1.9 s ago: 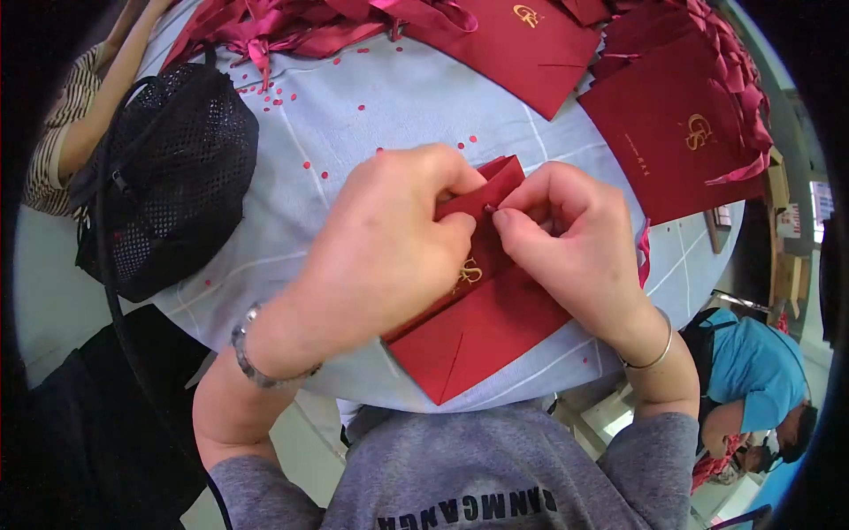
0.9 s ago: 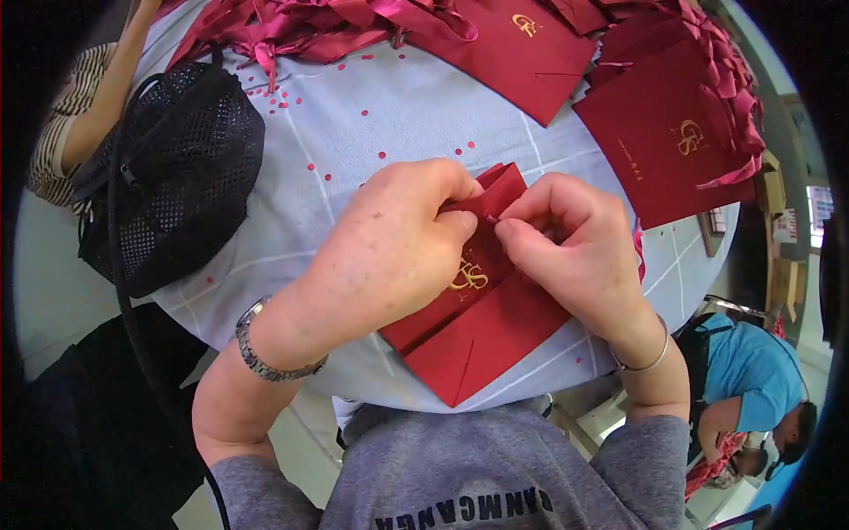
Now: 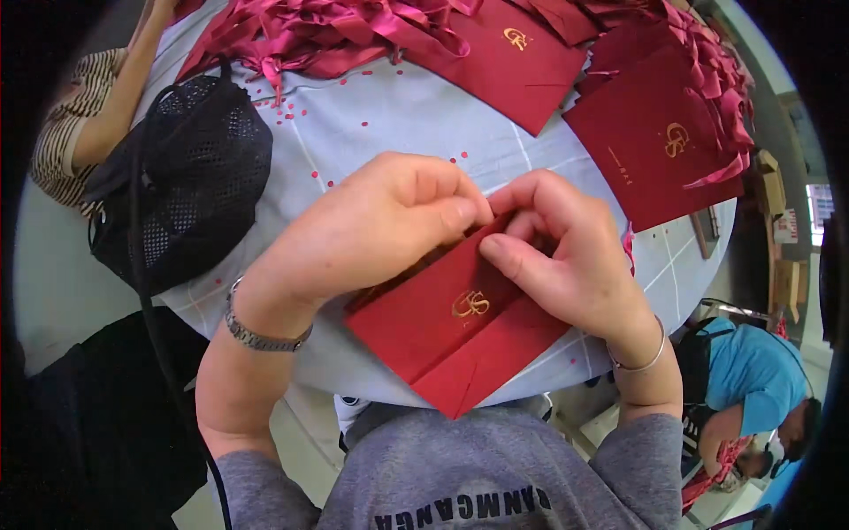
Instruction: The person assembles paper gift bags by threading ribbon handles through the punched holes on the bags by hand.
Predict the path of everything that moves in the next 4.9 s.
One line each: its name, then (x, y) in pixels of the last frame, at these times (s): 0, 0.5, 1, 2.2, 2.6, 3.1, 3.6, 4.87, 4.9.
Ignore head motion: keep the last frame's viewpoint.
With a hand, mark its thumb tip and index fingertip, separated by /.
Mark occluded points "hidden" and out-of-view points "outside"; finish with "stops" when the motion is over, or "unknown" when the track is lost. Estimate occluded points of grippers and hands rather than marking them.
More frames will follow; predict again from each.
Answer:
red paper gift bag with gold logo: (467, 315) (472, 318) (482, 327) (454, 277) (453, 275) (457, 272) (496, 280) (510, 262) (512, 264)
pink satin ribbon handle: (627, 249) (632, 251) (451, 204) (507, 210) (515, 222) (518, 282) (534, 259) (491, 134) (493, 136)
left hand: (472, 214)/(482, 217) (467, 239)/(476, 232) (365, 137)/(369, 130) (378, 243)/(366, 236) (375, 240)/(366, 230) (382, 237)/(372, 224) (435, 229)/(419, 212) (469, 210)/(464, 202) (469, 210)/(465, 202)
right hand: (492, 245)/(497, 213) (485, 271)/(493, 224) (503, 283)/(513, 234) (601, 264)/(601, 251) (623, 308)/(626, 301) (566, 414)/(559, 410) (504, 422)/(486, 431) (495, 239)/(488, 218) (495, 239)/(489, 218)

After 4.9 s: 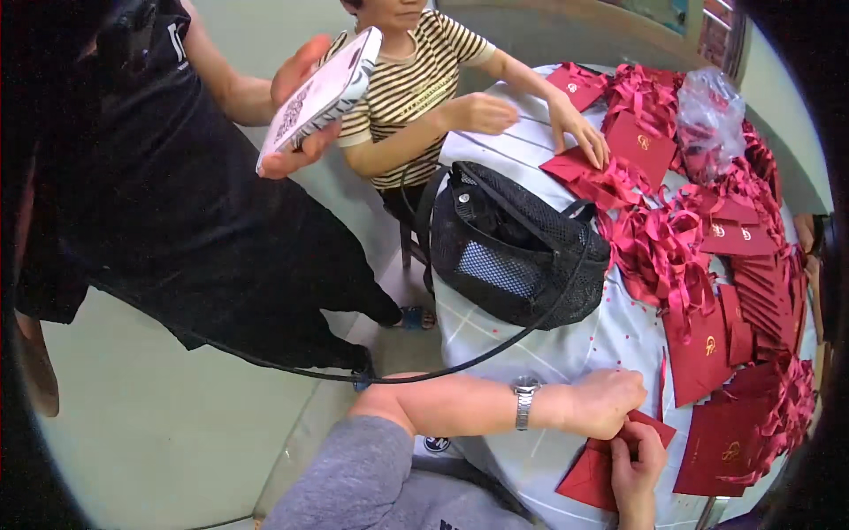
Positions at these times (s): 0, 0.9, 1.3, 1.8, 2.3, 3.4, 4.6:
pink satin ribbon handle: (661, 391) (657, 389) (655, 396) (652, 415) (649, 417) (647, 401) (641, 425)
left hand: (618, 417)/(620, 411) (617, 418)/(622, 407) (617, 423)/(622, 415) (604, 417)/(611, 405) (600, 411)/(608, 411) (606, 414)/(614, 408) (596, 424)/(606, 421)
right hand: (615, 441)/(624, 429) (614, 440)/(623, 432) (618, 443)/(623, 441) (617, 447)/(623, 442) (617, 439)/(624, 432) (621, 429)/(625, 428) (596, 449)/(618, 433)

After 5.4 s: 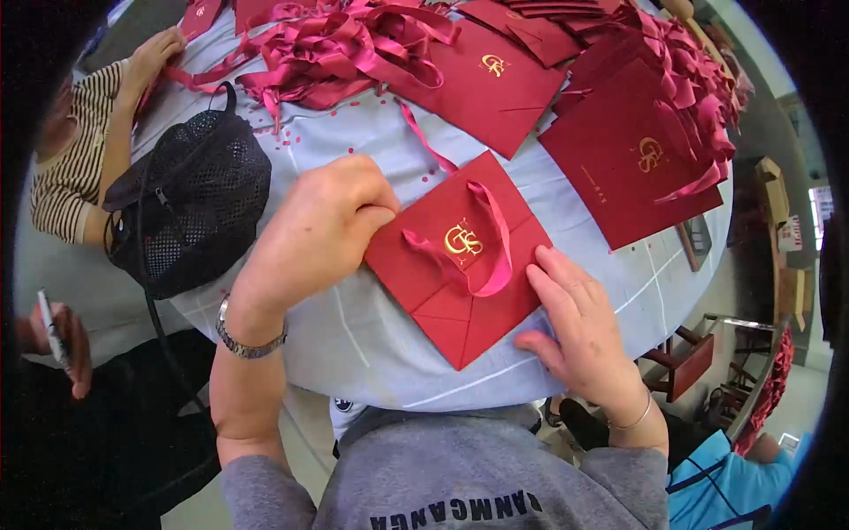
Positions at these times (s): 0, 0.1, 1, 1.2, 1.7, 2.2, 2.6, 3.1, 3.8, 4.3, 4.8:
red paper gift bag with gold logo: (460, 258) (467, 262) (494, 323) (517, 322) (509, 284) (506, 282) (514, 292) (506, 300) (443, 322) stops
pink satin ribbon handle: (497, 265) (502, 271) (465, 215) (460, 262) (482, 230) (488, 224) (424, 189) (447, 190) (411, 272) stops
pink satin ribbon handle: hidden hidden hidden hidden hidden hidden hidden (391, 75) (604, 184) (552, 96) (498, 64)
left hand: (376, 215)/(377, 211) (384, 226)/(386, 222) (432, 262)/(430, 258) (384, 199)/(382, 195) (331, 149)/(326, 149) (320, 126)/(318, 118) (510, 241)/(500, 227) (473, 242)/(467, 223) (308, 240)/(327, 218) (485, 119)/(496, 110) (412, 62)/(457, 78)
right hand: (525, 344)/(539, 267) (527, 343)/(537, 269) (455, 327)/(462, 285) (492, 349)/(487, 299) (543, 337)/(562, 286) (541, 337)/(560, 287) (551, 329)/(564, 282) (418, 93)/(425, 74) (663, 64)/(631, 29) unknown

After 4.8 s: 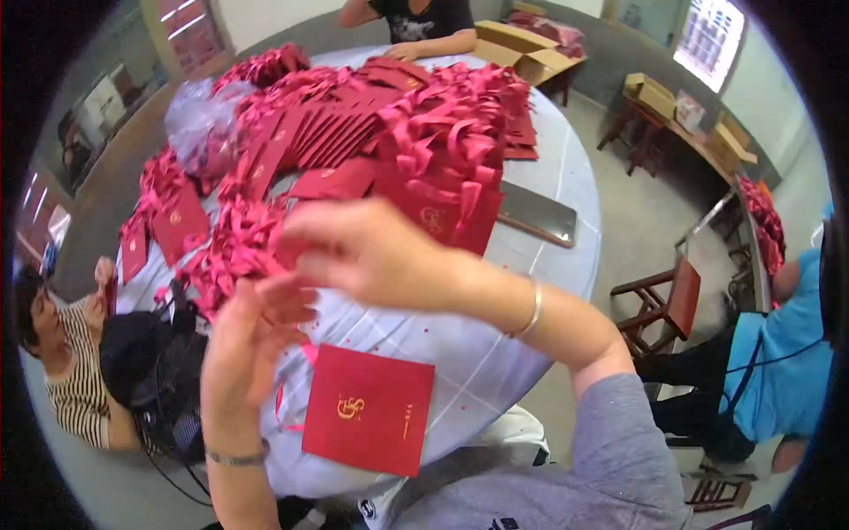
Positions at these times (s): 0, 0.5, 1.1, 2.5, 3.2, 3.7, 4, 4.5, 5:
red paper gift bag with gold logo: (369, 409) (369, 409) (369, 409) (378, 412) (374, 406) (383, 408) (389, 414) (375, 385) (374, 384)
pink satin ribbon handle: (285, 258) (330, 351) (398, 370) (441, 393) (439, 393) (435, 394) (450, 383) (444, 394) (436, 390)
left hand: (254, 279)/(284, 269) (274, 296)/(289, 299) (363, 325)/(372, 342) (340, 385)/(314, 362) (336, 372)/(318, 353) (341, 382)/(339, 369) (354, 380)/(351, 367) (337, 363)/(342, 352) (339, 365)/(339, 354)
right hand: (309, 266)/(290, 241) (329, 339)/(304, 292) (322, 336)/(330, 325) (359, 373)/(363, 368) (353, 353)/(355, 346) (350, 348)/(342, 340) (353, 345)/(347, 338) (364, 353)/(363, 349) (353, 346)/(358, 344)

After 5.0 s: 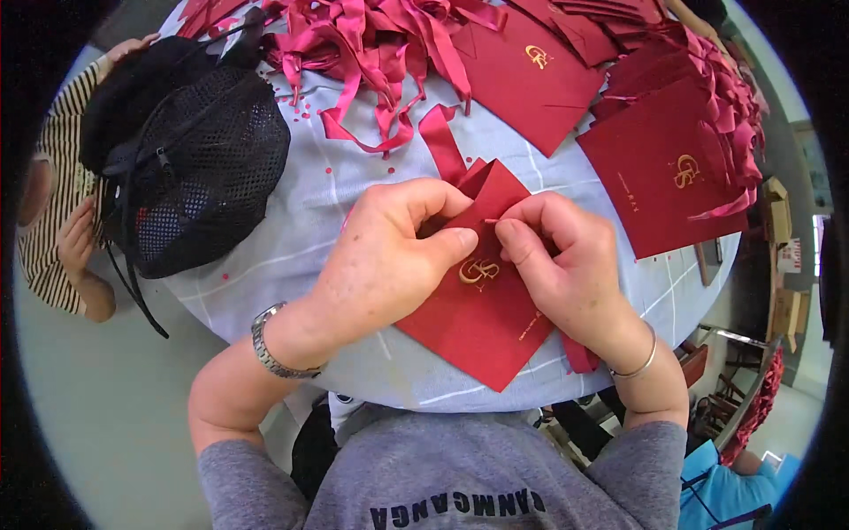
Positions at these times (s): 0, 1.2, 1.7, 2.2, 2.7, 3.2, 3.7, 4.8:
red paper gift bag with gold logo: (483, 282) (489, 307) (487, 304) (490, 301) (486, 296) (493, 302) (484, 290) (508, 312)
pink satin ribbon handle: (580, 355) (582, 360) (579, 354) (573, 340) (576, 341) (581, 342) (583, 338) (621, 290)
left hand: (470, 239)/(475, 223) (462, 246)/(468, 215) (465, 241)/(468, 211) (464, 245)/(468, 218) (462, 247)/(466, 229) (461, 248)/(464, 223) (465, 241)/(459, 222) (517, 230)/(510, 225)
right hand: (504, 226)/(509, 227) (498, 229)/(513, 233) (499, 229)/(515, 230) (490, 229)/(498, 243) (497, 232)/(505, 241) (488, 235)/(504, 235) (508, 229)/(514, 234) (545, 210)/(549, 221)

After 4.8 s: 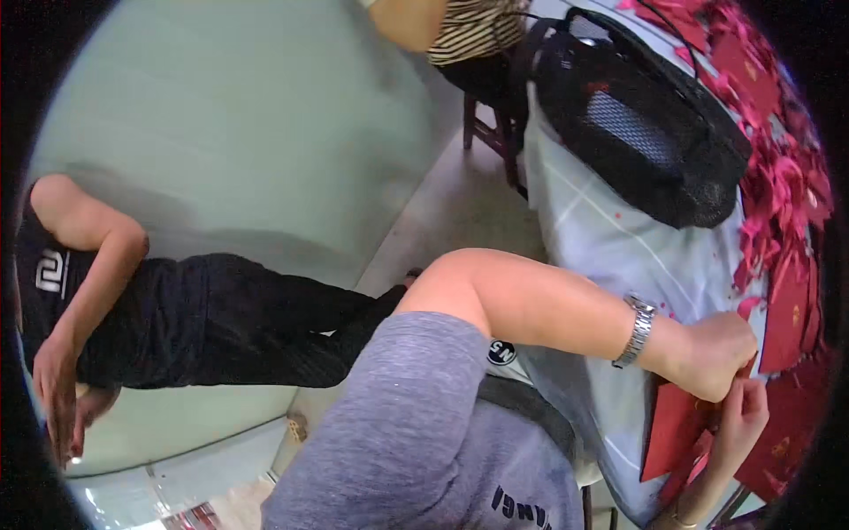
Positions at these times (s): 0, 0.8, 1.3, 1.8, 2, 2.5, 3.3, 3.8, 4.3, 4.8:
red paper gift bag with gold logo: (685, 417) (690, 428) (687, 407) (673, 411) (668, 407) (683, 409) (675, 407) (685, 411) (692, 407) (696, 398)
pink satin ribbon handle: (690, 470) (679, 484) (676, 457) (677, 433) (680, 429) (681, 426) (729, 477) (729, 470) (739, 458) (735, 390)
left hand: (727, 381)/(724, 374) (729, 382)/(727, 383) (718, 359)/(720, 365) (722, 322)/(725, 326) (716, 266)/(720, 259) (673, 345)/(692, 331) (666, 350)/(670, 335) (683, 350)/(682, 334) (698, 342)/(703, 330) (689, 353)/(694, 352)
right hand: (730, 384)/(725, 391) (739, 383)/(736, 390) (722, 383)/(737, 371) (728, 376)/(738, 374) (727, 378)/(737, 375) (724, 443)/(729, 435) outside outside (669, 514)/(687, 515) (698, 382)/(704, 382)

